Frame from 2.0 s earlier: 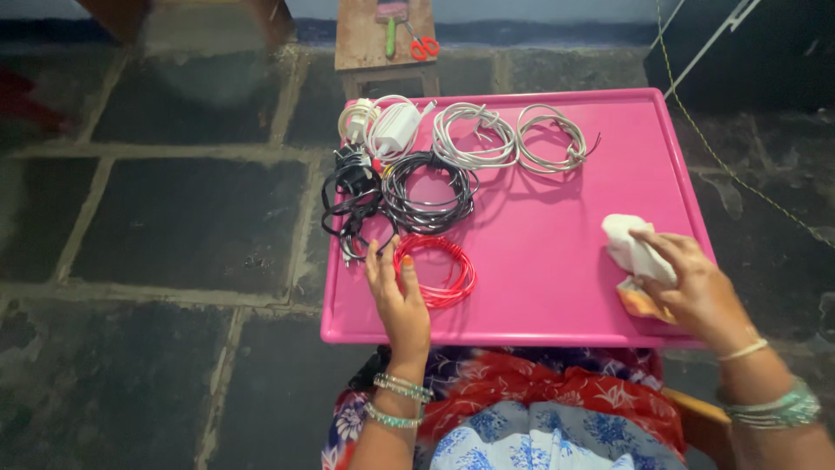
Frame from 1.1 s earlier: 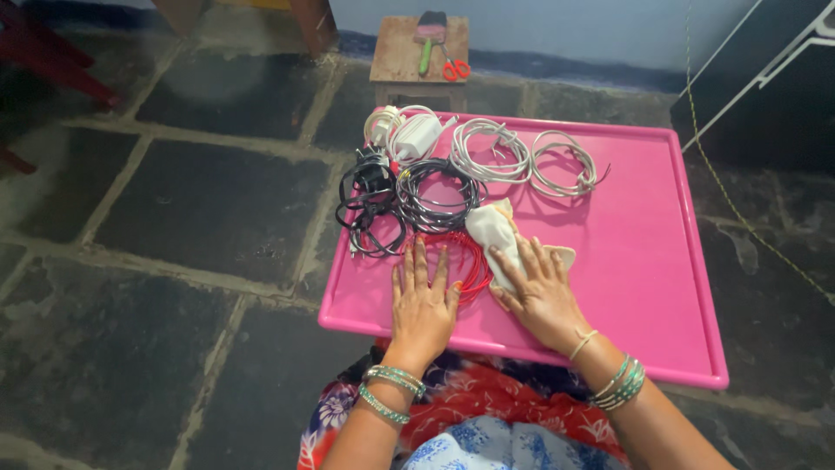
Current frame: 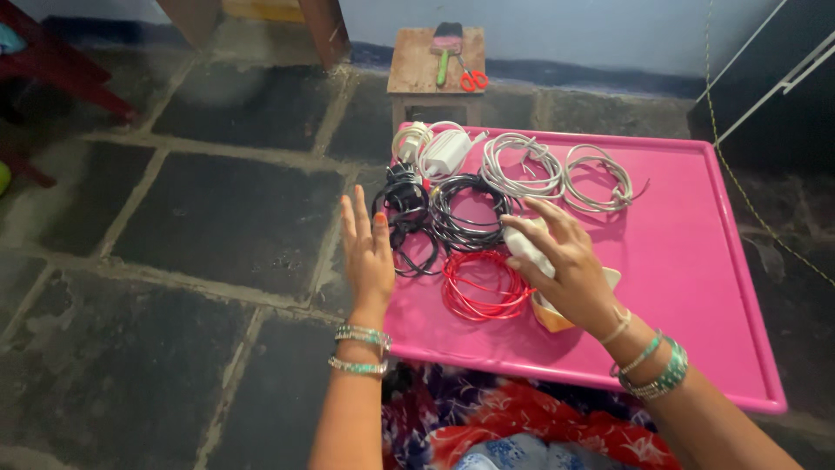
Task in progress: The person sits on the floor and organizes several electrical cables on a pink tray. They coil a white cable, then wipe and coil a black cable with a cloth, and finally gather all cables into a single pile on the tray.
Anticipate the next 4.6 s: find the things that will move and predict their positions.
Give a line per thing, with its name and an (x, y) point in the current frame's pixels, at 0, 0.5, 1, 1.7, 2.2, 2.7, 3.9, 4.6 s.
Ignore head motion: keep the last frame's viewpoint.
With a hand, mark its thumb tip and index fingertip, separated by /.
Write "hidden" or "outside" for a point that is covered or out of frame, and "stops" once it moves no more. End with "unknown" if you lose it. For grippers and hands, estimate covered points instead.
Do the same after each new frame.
black RCA cable with colored plugs: (410, 235) (410, 235) (406, 220) (409, 240) (403, 213) (667, 302) (648, 286) (662, 305)
left hand: (382, 215)/(357, 187) (387, 182)/(384, 162) (402, 232)/(374, 221) (408, 243)/(373, 222) (384, 232)/(365, 218) (602, 319)/(611, 266) (627, 280)/(619, 269) (645, 319)/(645, 297)
right hand: (510, 263)/(508, 220) (471, 245)/(454, 215) (496, 229)/(493, 191) (595, 277)/(587, 257) (602, 298)/(595, 274) (661, 278)/(642, 251) (684, 306)/(692, 274) (660, 333)/(666, 273)

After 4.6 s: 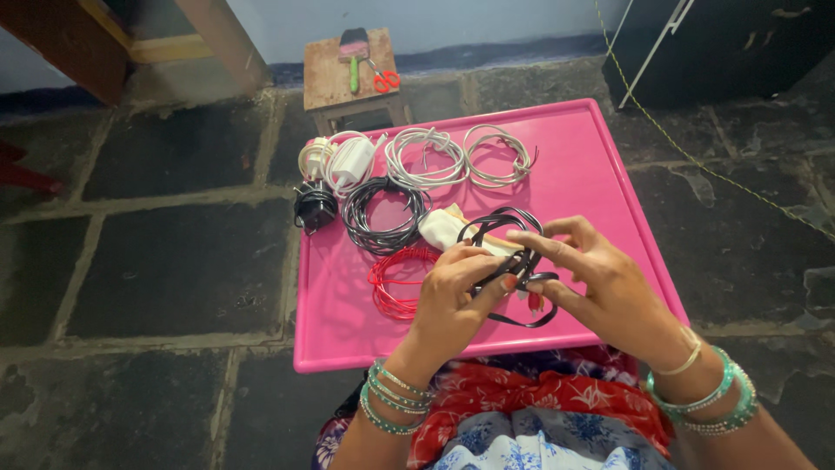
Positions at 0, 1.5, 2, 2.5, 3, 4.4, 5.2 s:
white and orange cloth: (467, 242) (467, 242) (467, 242) (467, 242) (467, 242) (467, 242) (538, 234)
black RCA cable with colored plugs: (511, 265) (554, 258) (562, 252) (558, 266) (552, 262) (503, 258) (459, 285)
coiled red wire: (406, 282) (406, 282) (406, 282) (405, 284) (353, 299) (336, 303) (336, 303)
left hand: (512, 279)/(511, 259) (507, 221)/(514, 215) (513, 217)/(517, 208) (452, 301)/(428, 260) (387, 328)/(369, 281) (381, 218)/(399, 196) (441, 267)/(457, 247)
right hand: (531, 287)/(523, 234) (605, 272)/(588, 249) (638, 231)/(626, 201) (574, 246)/(575, 220) (572, 243)/(567, 220) (610, 211)/(604, 193) (546, 202)/(536, 182)

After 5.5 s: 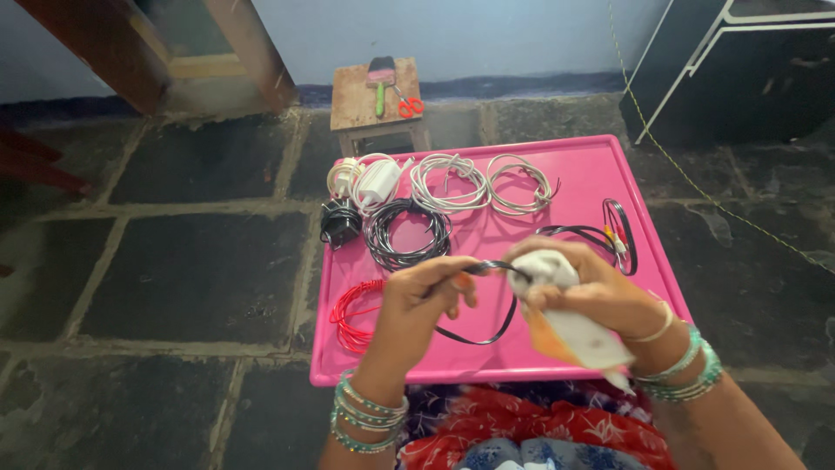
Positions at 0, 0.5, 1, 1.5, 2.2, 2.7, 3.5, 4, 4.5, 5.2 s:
white and orange cloth: (568, 313) (626, 281) (647, 292) (618, 326) (591, 340) (571, 299) (570, 278) (540, 305) (598, 267) (552, 313)
black RCA cable with colored plugs: (511, 281) (511, 272) (515, 268) (522, 265) (550, 264) (529, 273) (530, 277) (532, 263) (531, 289) (567, 240)
left hand: (459, 284)/(478, 262) (481, 290)/(499, 269) (449, 272)/(464, 251) (459, 275)/(474, 263) (529, 304)/(527, 299) (506, 318)/(517, 325) (522, 323)/(530, 325) (521, 318)/(533, 317) (477, 273)/(497, 278) (520, 260)/(519, 260)
right hand: (531, 298)/(502, 267) (598, 277)/(589, 204) (609, 289)/(588, 233) (576, 321)/(545, 270) (563, 348)/(526, 285) (557, 277)/(553, 257) (557, 237)/(558, 224) (510, 285)/(508, 261) (630, 202)/(583, 202) (514, 285)/(511, 236)

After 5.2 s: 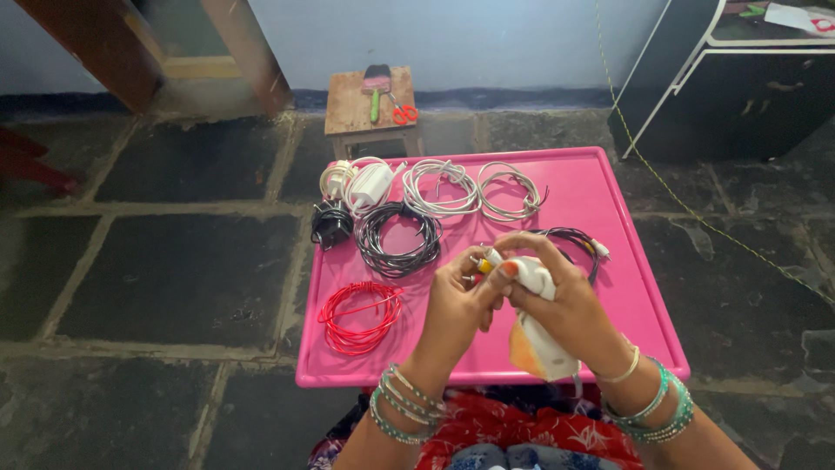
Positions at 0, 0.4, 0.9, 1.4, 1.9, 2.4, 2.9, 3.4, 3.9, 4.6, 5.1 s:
white and orange cloth: (538, 317) (586, 366) (522, 301) (628, 359) (609, 341) (628, 292) (653, 351) (604, 340) (617, 286) (603, 341) (605, 339)
black RCA cable with colored plugs: (555, 251) (530, 266) (560, 255) (535, 260) (543, 266) (545, 283) (547, 273) (538, 267) (536, 275) (539, 279) (542, 280)
left hand: (510, 268)/(509, 268) (417, 231)/(420, 242) (487, 251)/(492, 253) (444, 254)/(423, 234) (542, 316)/(542, 306) (542, 320)/(546, 306) (494, 298)/(491, 288) (529, 317)/(538, 314) (502, 329)/(506, 329) (489, 330)/(490, 313) (466, 298)/(470, 306)
right hand: (503, 292)/(501, 245) (541, 343)/(520, 291) (495, 276)/(483, 229) (583, 342)/(562, 270) (575, 333)/(555, 256) (600, 279)/(595, 220) (605, 335)/(583, 278) (568, 332)/(550, 267) (592, 283)/(587, 216) (565, 335)/(546, 270) (574, 330)/(561, 271)

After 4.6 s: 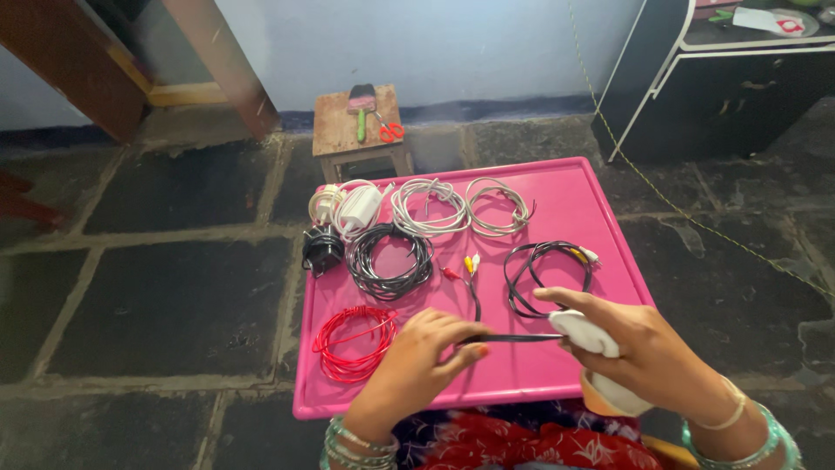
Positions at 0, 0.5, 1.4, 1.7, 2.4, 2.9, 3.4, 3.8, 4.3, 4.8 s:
white and orange cloth: (600, 359) (603, 355) (598, 356) (571, 354) (531, 333) (604, 363) (597, 348) (619, 304) (614, 345) (606, 344)
black RCA cable with colored plugs: (532, 298) (536, 298) (527, 320) (526, 320) (593, 276) (515, 315) (502, 304) (511, 300) (509, 300) (520, 300)
left hand: (486, 353)/(485, 335) (460, 322)/(465, 328) (467, 326)/(466, 307) (498, 330)/(498, 324) (495, 315)/(500, 305) (438, 312)/(436, 292) (447, 313)/(449, 302) (475, 331)/(472, 321) (450, 308)/(442, 297) (480, 306)/(484, 302)
right hand: (562, 354)/(539, 289) (571, 347)/(554, 287) (557, 343)/(537, 272) (542, 345)/(527, 283) (499, 331)/(493, 255) (560, 350)/(537, 285) (567, 340)/(554, 276) (597, 303)/(608, 223) (580, 330)/(564, 270) (581, 333)/(570, 274)

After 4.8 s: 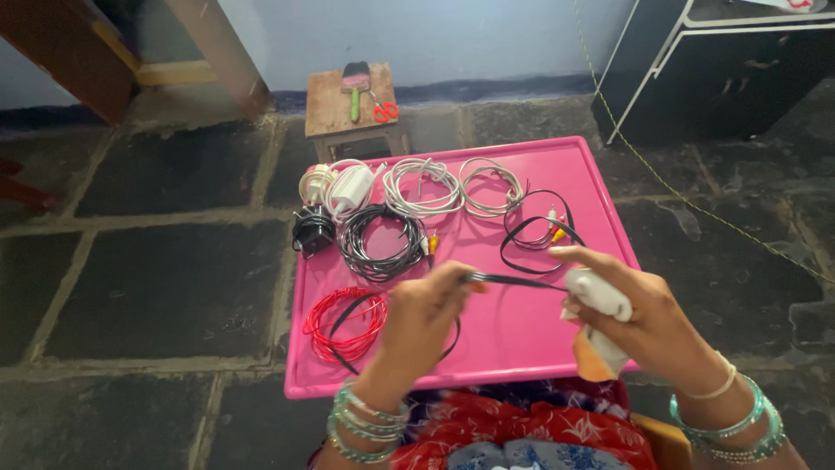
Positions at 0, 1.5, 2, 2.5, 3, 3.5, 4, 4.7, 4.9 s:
white and orange cloth: (598, 321) (618, 315) (564, 310) (615, 316) (616, 320) (568, 295) (604, 314) (604, 321) (623, 318)
black RCA cable with colored plugs: (511, 278) (515, 273) (531, 276) (530, 260) (501, 224) (530, 261) (530, 196) (543, 273) (513, 249)
left hand: (471, 284)/(476, 280) (475, 267)/(472, 273) (524, 279)/(521, 274) (516, 256)/(520, 229) (449, 223)/(451, 221) (522, 262)/(517, 258) (489, 231)/(503, 182) (545, 272)/(546, 257) (476, 246)/(481, 230)
right hand: (573, 311)/(563, 251) (589, 303)/(579, 246) (536, 300)/(531, 234) (586, 301)/(584, 241) (592, 305)/(588, 253) (550, 287)/(544, 222) (583, 297)/(586, 233) (582, 312)/(571, 240) (599, 308)/(594, 241)

